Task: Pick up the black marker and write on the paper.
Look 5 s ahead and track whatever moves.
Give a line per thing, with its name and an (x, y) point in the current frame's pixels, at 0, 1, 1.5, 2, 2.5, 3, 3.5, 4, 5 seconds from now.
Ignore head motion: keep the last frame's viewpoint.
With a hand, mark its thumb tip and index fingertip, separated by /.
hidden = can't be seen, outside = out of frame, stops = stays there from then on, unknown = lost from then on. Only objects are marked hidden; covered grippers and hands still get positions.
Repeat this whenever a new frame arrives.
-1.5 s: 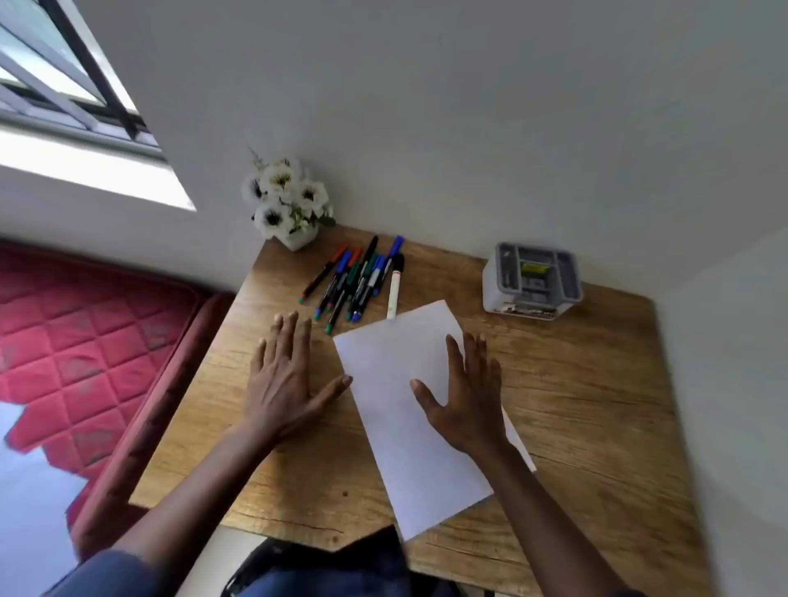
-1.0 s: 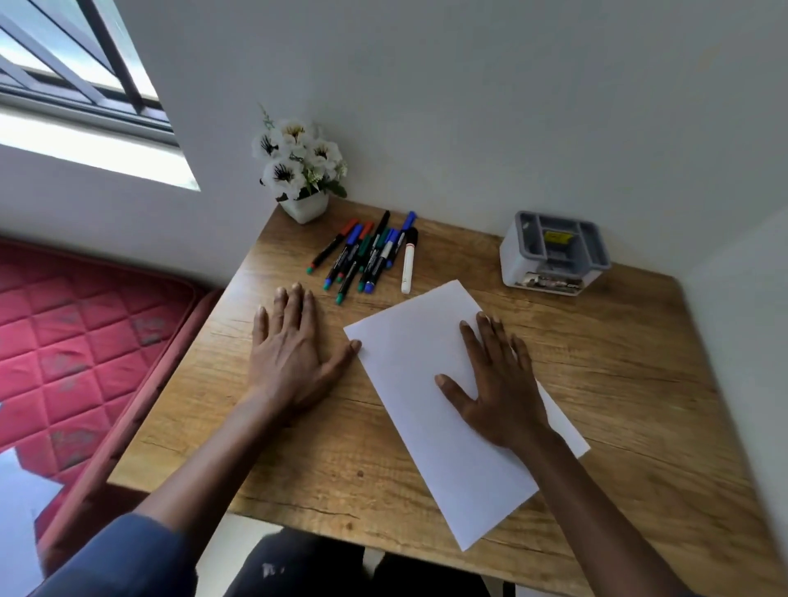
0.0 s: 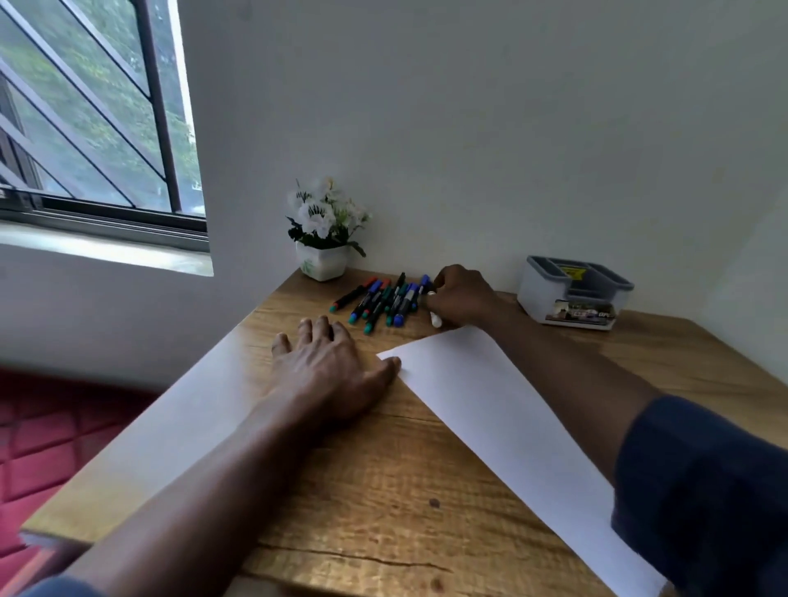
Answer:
white-barrelled black marker: (435, 311) (410, 338) (406, 335) (411, 344) (413, 344) (414, 344) (425, 364) (427, 365) (459, 324)
black marker cap: (415, 300) (375, 333) (371, 330) (373, 333) (370, 333) (367, 333) (364, 333) (368, 345) (368, 345)
left hand: (397, 356)/(338, 314) (394, 344)/(405, 318) (391, 333)/(406, 318) (391, 336)/(404, 327) (405, 331)/(403, 335) (399, 320)/(393, 332) (384, 338)/(374, 328) (377, 346)/(323, 314) (378, 361)/(331, 318)
right hand: (425, 306)/(436, 300) (403, 341)/(397, 318) (398, 338)/(404, 332) (395, 340)/(415, 352) (397, 347)/(402, 340) (396, 333)/(423, 359) (402, 361)/(412, 358) (405, 370)/(423, 366) (405, 325)/(401, 331)

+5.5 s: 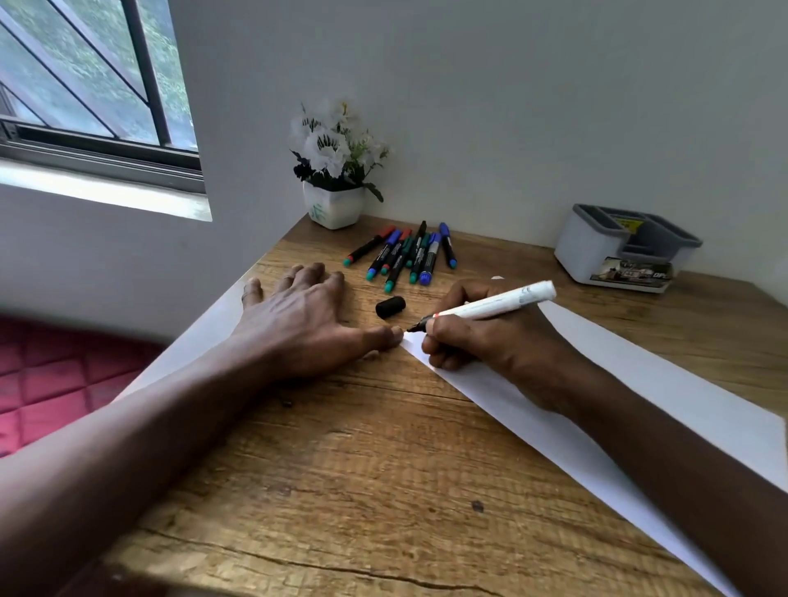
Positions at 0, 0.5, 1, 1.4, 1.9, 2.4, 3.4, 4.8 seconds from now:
white-barrelled black marker: (485, 306) (474, 312) (469, 312) (478, 305) (474, 304) (480, 299) (482, 296) (505, 285)
right hand: (428, 327)/(432, 328) (413, 334)/(424, 332) (411, 335)/(421, 333) (417, 331)/(431, 332) (419, 329)/(428, 330) (422, 319)/(435, 327) (428, 312)/(438, 319) (452, 292)/(449, 303)

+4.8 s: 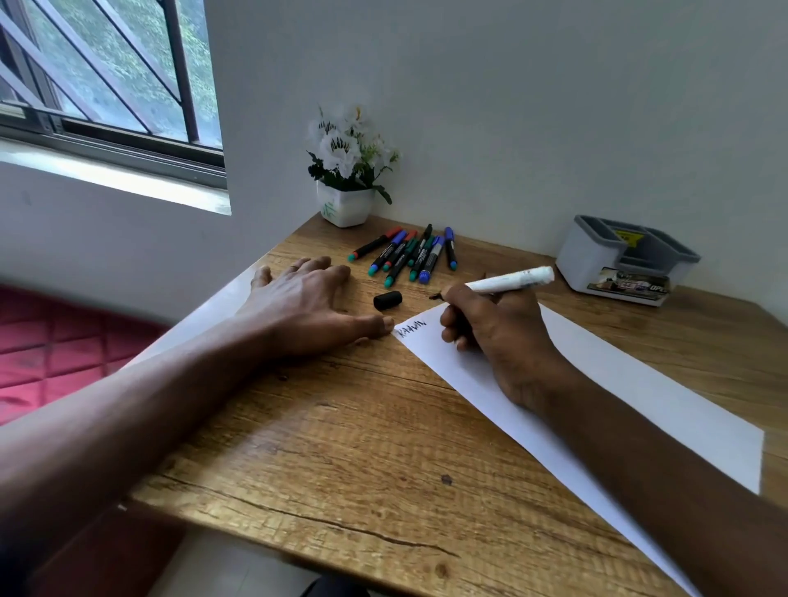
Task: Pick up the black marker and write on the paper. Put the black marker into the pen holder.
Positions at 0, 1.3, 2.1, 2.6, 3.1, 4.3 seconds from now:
white-barrelled black marker: (495, 284) (489, 283) (496, 278) (508, 272) (507, 284) (599, 212)
black marker cap: (388, 300) (408, 285) (424, 276) (441, 260) (523, 229) (604, 197)
left hand: (390, 316)/(353, 264) (411, 284)/(424, 271) (419, 275)/(418, 277) (424, 248)/(414, 254) (414, 304)/(346, 253) (413, 307)/(366, 251)
right hand: (445, 288)/(442, 299) (470, 258)/(441, 277) (456, 261)/(439, 275) (484, 243)/(456, 259) (504, 265)/(498, 245) (587, 210)/(608, 183)

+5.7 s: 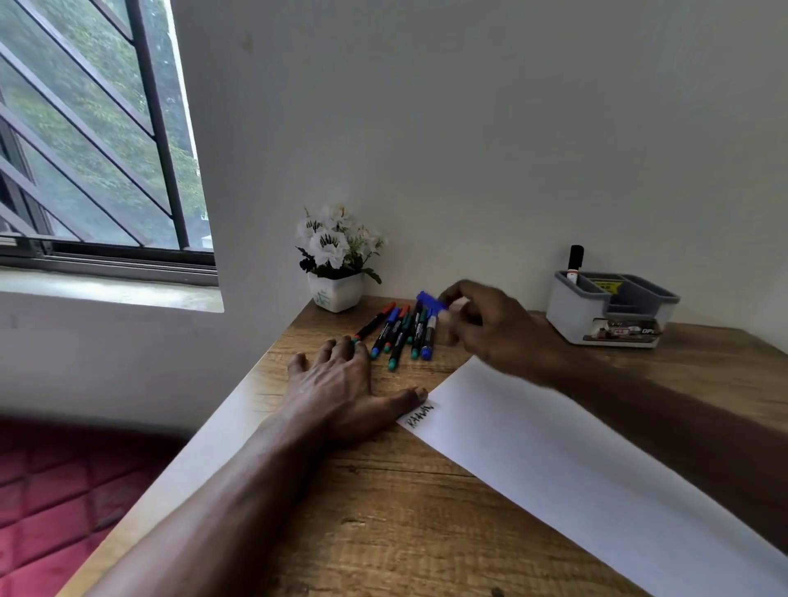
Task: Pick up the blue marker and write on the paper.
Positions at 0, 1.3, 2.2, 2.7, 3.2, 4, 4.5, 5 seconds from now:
slim blue marker with black barrel: (451, 315) (434, 363) (483, 328) (510, 344) (488, 370) stops
blue marker cap: (431, 303) (407, 358) (406, 374) (396, 378) stops
left hand: (423, 388)/(366, 336) (399, 365)/(403, 354) (415, 370)/(377, 361) unknown
right hand: (442, 312)/(439, 309) (433, 367)/(433, 361) (480, 330)/(459, 316) (473, 341)/(463, 349) (450, 395)/(447, 396) (453, 410)/(461, 412) stops

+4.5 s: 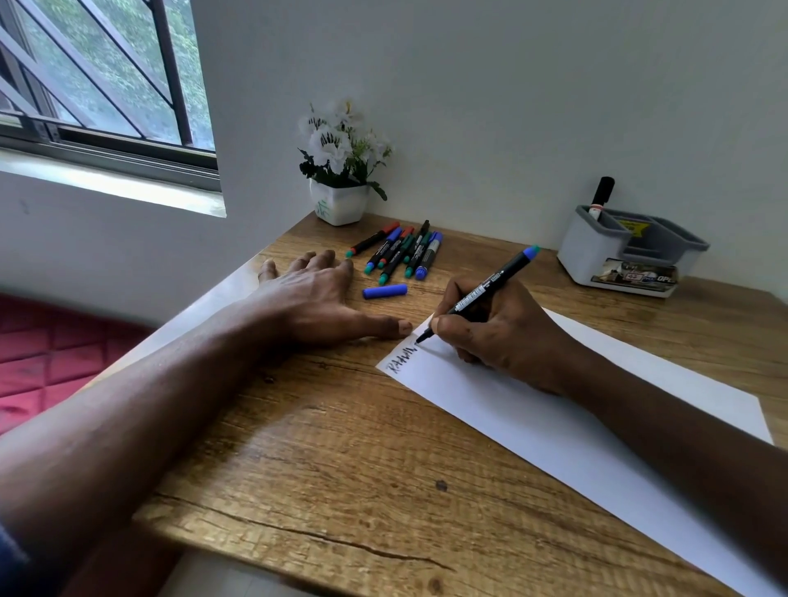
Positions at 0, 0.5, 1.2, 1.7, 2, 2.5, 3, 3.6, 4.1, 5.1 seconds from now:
slim blue marker with black barrel: (479, 293) (485, 291) (486, 289) (486, 288) (487, 287) (487, 286) (487, 286) (506, 275) stops
blue marker cap: (384, 291) (384, 291) (384, 291) (384, 291) (384, 291) (384, 291) (384, 291) (384, 291) (389, 289) (404, 268)
left hand: (404, 322)/(353, 259) (407, 323)/(352, 261) (404, 325)/(353, 261) (403, 322)/(353, 260) (406, 324)/(353, 261) (407, 325)/(353, 260) (406, 323)/(352, 260) (408, 301)/(380, 256) (385, 290)/(401, 272) (387, 260)/(413, 255)
right hand: (433, 324)/(441, 327) (436, 320)/(444, 325) (438, 316)/(445, 322) (435, 315)/(445, 322) (437, 311)/(446, 321) (439, 308)/(444, 318) (440, 307)/(448, 318) (457, 285)/(451, 294) (469, 262)/(439, 277) (485, 266)/(462, 265)

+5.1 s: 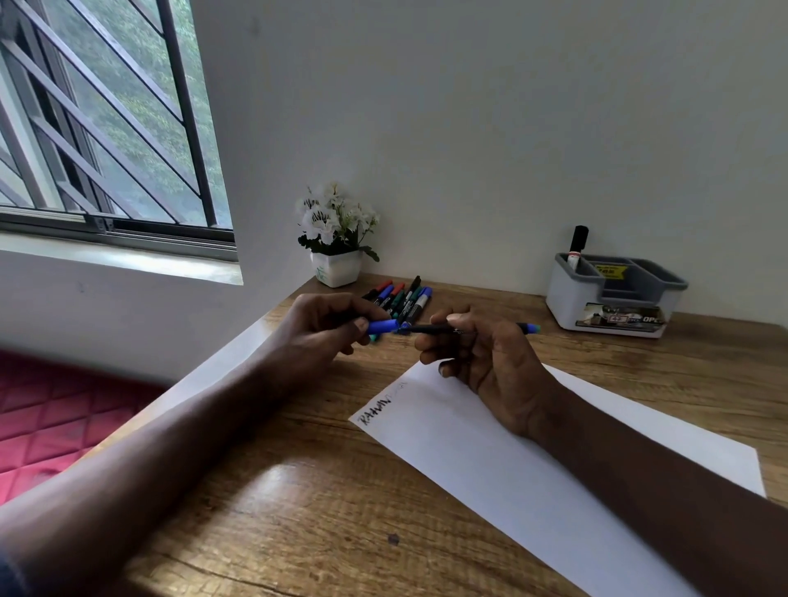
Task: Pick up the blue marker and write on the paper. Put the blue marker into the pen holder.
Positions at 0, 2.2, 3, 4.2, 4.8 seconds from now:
slim blue marker with black barrel: (468, 329) (526, 268) (577, 230) (551, 253) (551, 253)
blue marker cap: (380, 326) (513, 240) (582, 211) (551, 244) (551, 244)
thick blue marker with grey label: (417, 306) (417, 306) (417, 306) (419, 315) (455, 274)
left hand: (363, 320)/(386, 315) (396, 354)/(340, 312) (388, 362)/(353, 317) (393, 367)/(357, 311) (391, 343)/(350, 294)
right hand: (450, 321)/(427, 322) (531, 243)/(511, 239) (567, 249)/(582, 195) (413, 300)/(421, 297) (439, 254)/(434, 251)

